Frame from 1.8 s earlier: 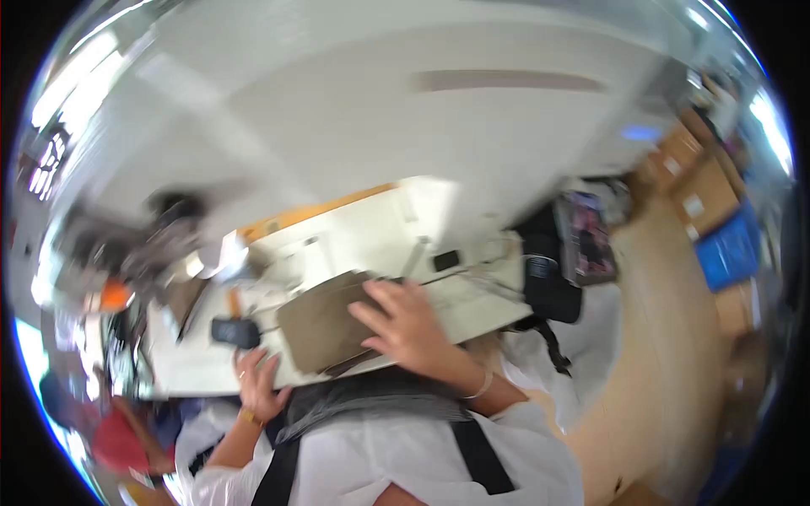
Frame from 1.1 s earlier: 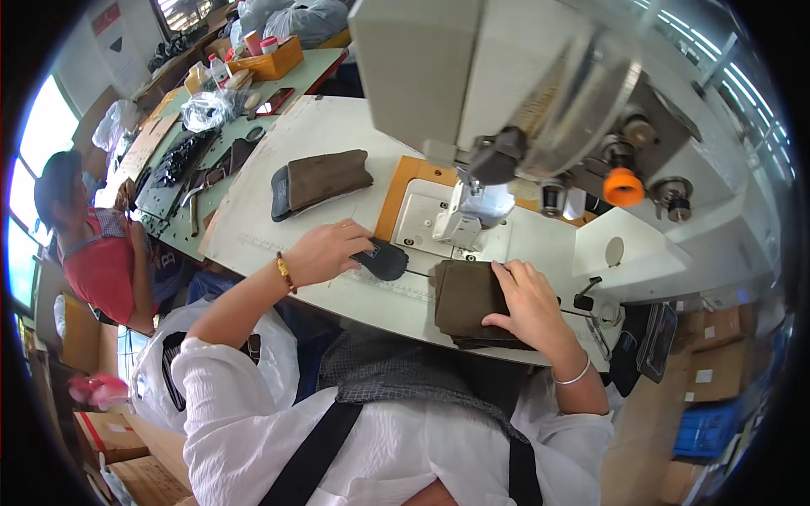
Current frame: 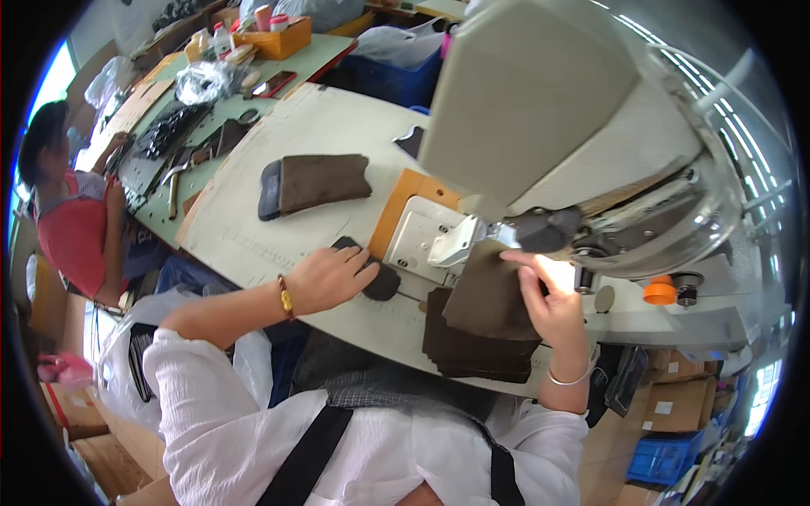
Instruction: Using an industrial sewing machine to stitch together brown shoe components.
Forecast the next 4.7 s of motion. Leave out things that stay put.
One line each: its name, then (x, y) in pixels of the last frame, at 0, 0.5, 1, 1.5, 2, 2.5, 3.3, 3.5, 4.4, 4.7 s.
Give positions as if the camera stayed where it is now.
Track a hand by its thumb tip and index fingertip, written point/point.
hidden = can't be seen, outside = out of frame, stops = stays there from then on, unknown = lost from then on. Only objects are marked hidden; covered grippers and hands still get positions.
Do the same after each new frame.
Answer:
brown shoe tongue piece: (494, 291) (481, 302) (481, 317) (466, 313) (472, 306) (475, 309) (478, 305) (468, 292) (498, 282) (495, 288)
black printed label patch: (371, 272) (446, 290) (454, 297) (441, 292) (440, 289) (445, 285) (442, 275) (432, 258) (442, 287) (447, 289)
left hand: (354, 280)/(368, 266) (424, 270)/(463, 264) (446, 271)/(470, 267) (430, 275)/(438, 264) (425, 264)/(437, 255) (441, 260)/(459, 251) (441, 258)/(468, 245) (442, 255)/(468, 239) (436, 273)/(458, 269) (441, 272)/(464, 265)
right hand: (523, 273)/(511, 261) (514, 280)/(507, 271) (500, 295)/(503, 277) (496, 285)/(500, 263) (503, 293)/(512, 266) (500, 290)/(506, 266) (486, 291)/(507, 265) (452, 324)/(479, 285) (484, 314)/(481, 303) (478, 315)/(472, 310)

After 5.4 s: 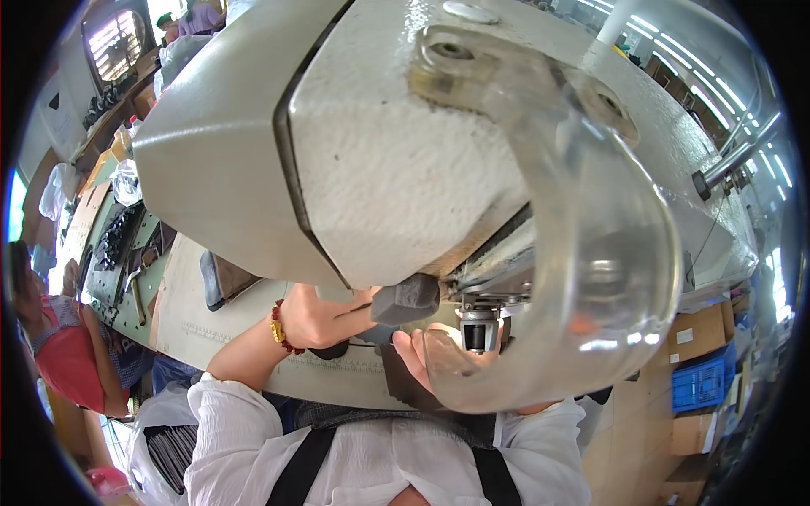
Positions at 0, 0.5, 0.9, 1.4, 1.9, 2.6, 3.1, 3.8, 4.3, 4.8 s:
brown shoe tongue piece: (438, 319) hidden hidden hidden hidden hidden hidden (251, 252) (237, 275) (237, 275)
black printed label patch: (377, 333) hidden hidden hidden hidden hidden hidden (209, 272) (207, 280) (207, 280)
black printed label patch: (329, 350) (329, 350) (329, 350) (329, 350) (329, 350) (329, 350) (329, 350) (329, 350) (329, 350) (313, 345)
left hand: (363, 311)/(371, 305) (365, 296)/(369, 294) (368, 296)/(380, 297) (369, 297)/(373, 299) (363, 298)/(364, 290) (372, 290)/(371, 275) (401, 191)/(400, 170) (212, 246)/(213, 235) (267, 311)/(270, 290) (307, 350)/(317, 318)
right hand: (437, 337)/(411, 332) (433, 297)/(408, 297) (439, 296)/(416, 286) (453, 286)/(418, 286) (457, 289)/(432, 283) (444, 293)/(440, 273) (446, 377)/(437, 337) outside outside outside

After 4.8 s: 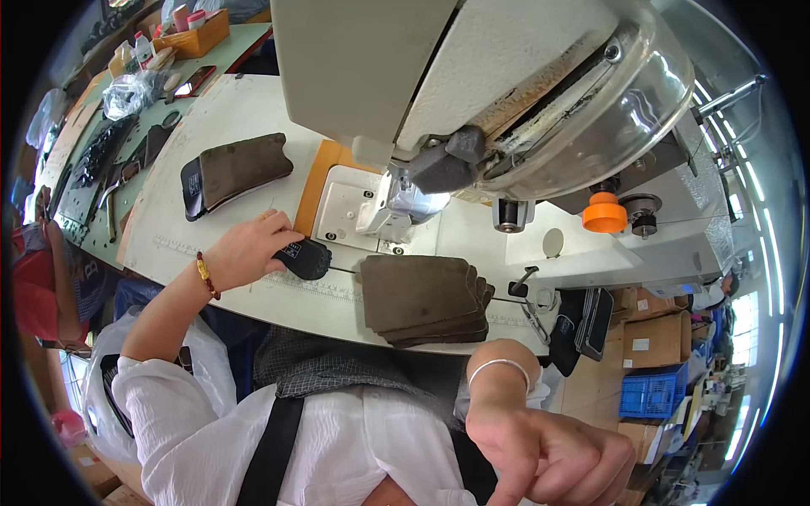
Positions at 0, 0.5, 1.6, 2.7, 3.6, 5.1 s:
brown shoe tongue piece: (415, 293) (415, 293) (441, 278) (404, 270) (411, 274) (424, 245)
black printed label patch: (300, 254) (302, 254) (421, 246) (387, 239) (383, 234) (381, 227)
left hand: (284, 272)/(300, 238) (277, 255)/(291, 242) (384, 240)/(406, 231) (357, 234)/(356, 232) (361, 222)/(376, 214) (355, 231)/(388, 224)
right hand: outside (514, 486)/(509, 461) (451, 235)/(455, 220) (441, 247)/(442, 230) (440, 259)/(444, 244) (416, 274)/(413, 266)

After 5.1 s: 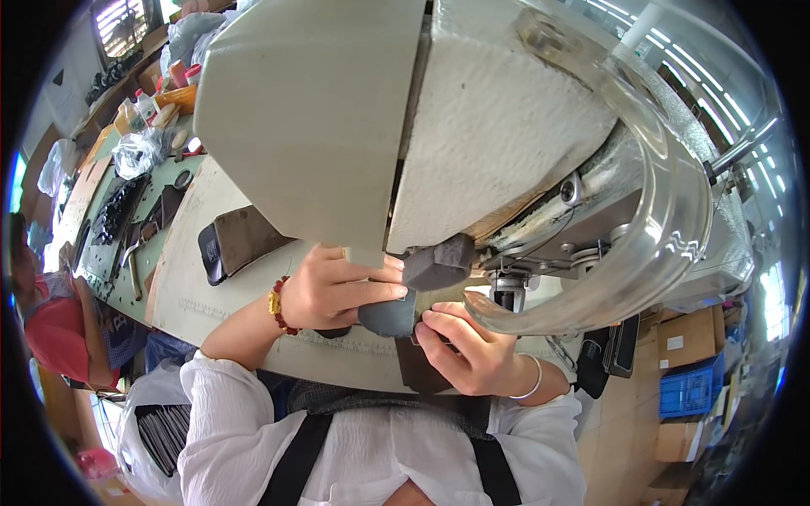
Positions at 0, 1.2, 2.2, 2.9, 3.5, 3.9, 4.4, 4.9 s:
black printed label patch: (387, 310) (396, 308) (392, 315) hidden hidden hidden hidden (407, 220)
left hand: (370, 296)/(400, 290) (389, 301)/(399, 294) (380, 294)/(385, 292) (387, 270)/(391, 260) (378, 268)/(386, 271) (378, 269)/(385, 254) (383, 266)/(387, 262) (415, 176)/(426, 180)
right hand: (433, 332)/(428, 327) (430, 332)/(427, 326) (432, 335)/(414, 323) (445, 283)/(436, 268) (446, 277)/(444, 261) (449, 282)/(453, 264) (449, 284)/(458, 269) (456, 352)/(444, 322)

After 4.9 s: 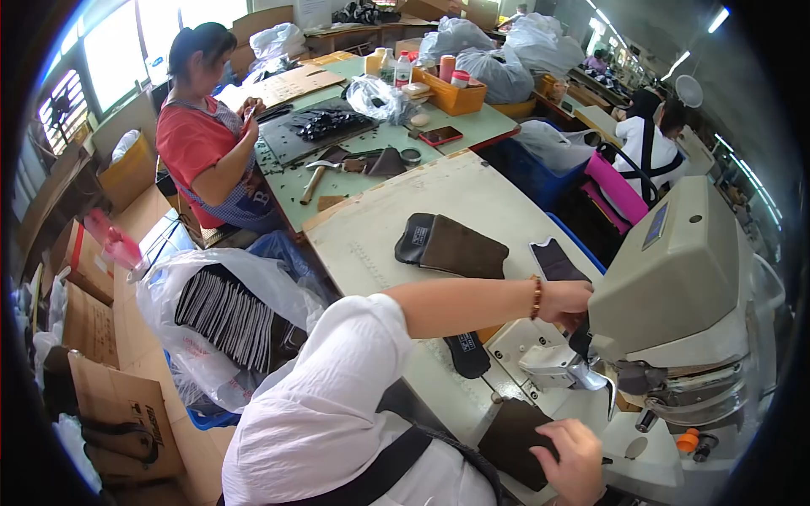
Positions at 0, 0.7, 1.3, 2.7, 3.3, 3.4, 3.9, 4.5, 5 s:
brown shoe tongue piece: hidden (484, 247) (488, 264) stops
black printed label patch: (581, 334) (424, 229) (419, 235) stops
brown shoe tongue piece: (516, 441) (516, 441) (522, 437) (566, 430) (578, 421) (578, 420) (555, 416) (558, 415) (565, 417)
black printed label patch: (466, 349) (466, 349) (466, 349) (555, 406) (533, 403) (532, 400) (517, 391) (527, 389) (541, 387)
left hand: (604, 306)/(605, 314) (445, 214)/(448, 207) (447, 315)/(468, 303) (532, 382)/(560, 380) (523, 376)/(548, 382) (523, 375)/(545, 380) (518, 369)/(532, 360) (521, 363)/(541, 365) (541, 369)/(562, 371)
right hand: (539, 446)/(554, 420) (510, 455)/(549, 411) (527, 432)/(543, 418) (575, 406)/(584, 393) (590, 406)/(597, 406) (593, 405)/(600, 406) (565, 405)/(576, 392) (565, 407)/(574, 399) (561, 413)/(565, 410)

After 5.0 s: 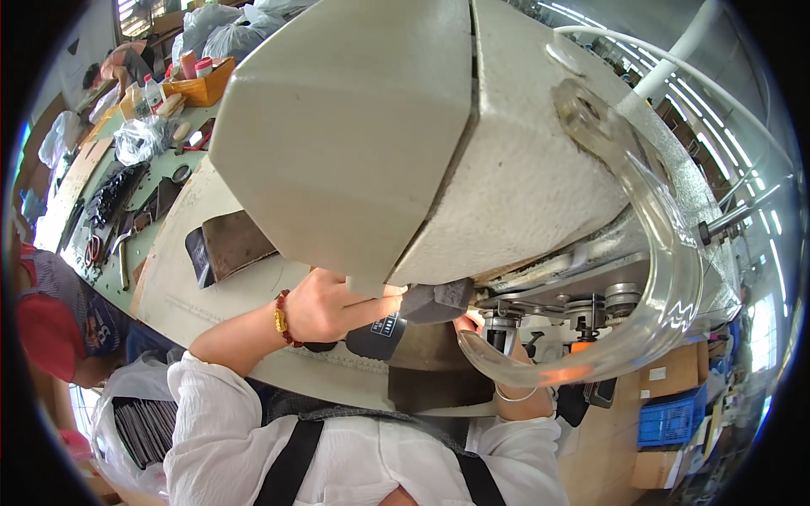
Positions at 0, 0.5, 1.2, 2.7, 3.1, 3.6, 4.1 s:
brown shoe tongue piece: (429, 347) (416, 345) (423, 328) (433, 331) (440, 321) (448, 309) (457, 297)
black printed label patch: (377, 333) (374, 325) (374, 335) (371, 336) (374, 319) (379, 296) (384, 273)
left hand: (374, 309)/(392, 301) (372, 304)/(391, 293) (359, 324)/(385, 315) (367, 305)/(375, 299) (363, 290)/(376, 281) (361, 284)/(386, 280) (359, 248)/(368, 263)
right hand: (449, 322)/(452, 316) (420, 348)/(431, 324) (426, 354)/(422, 363) (420, 342)/(400, 328) (405, 330)/(399, 307) (416, 350)/(417, 328) (725, 320)/(723, 306)

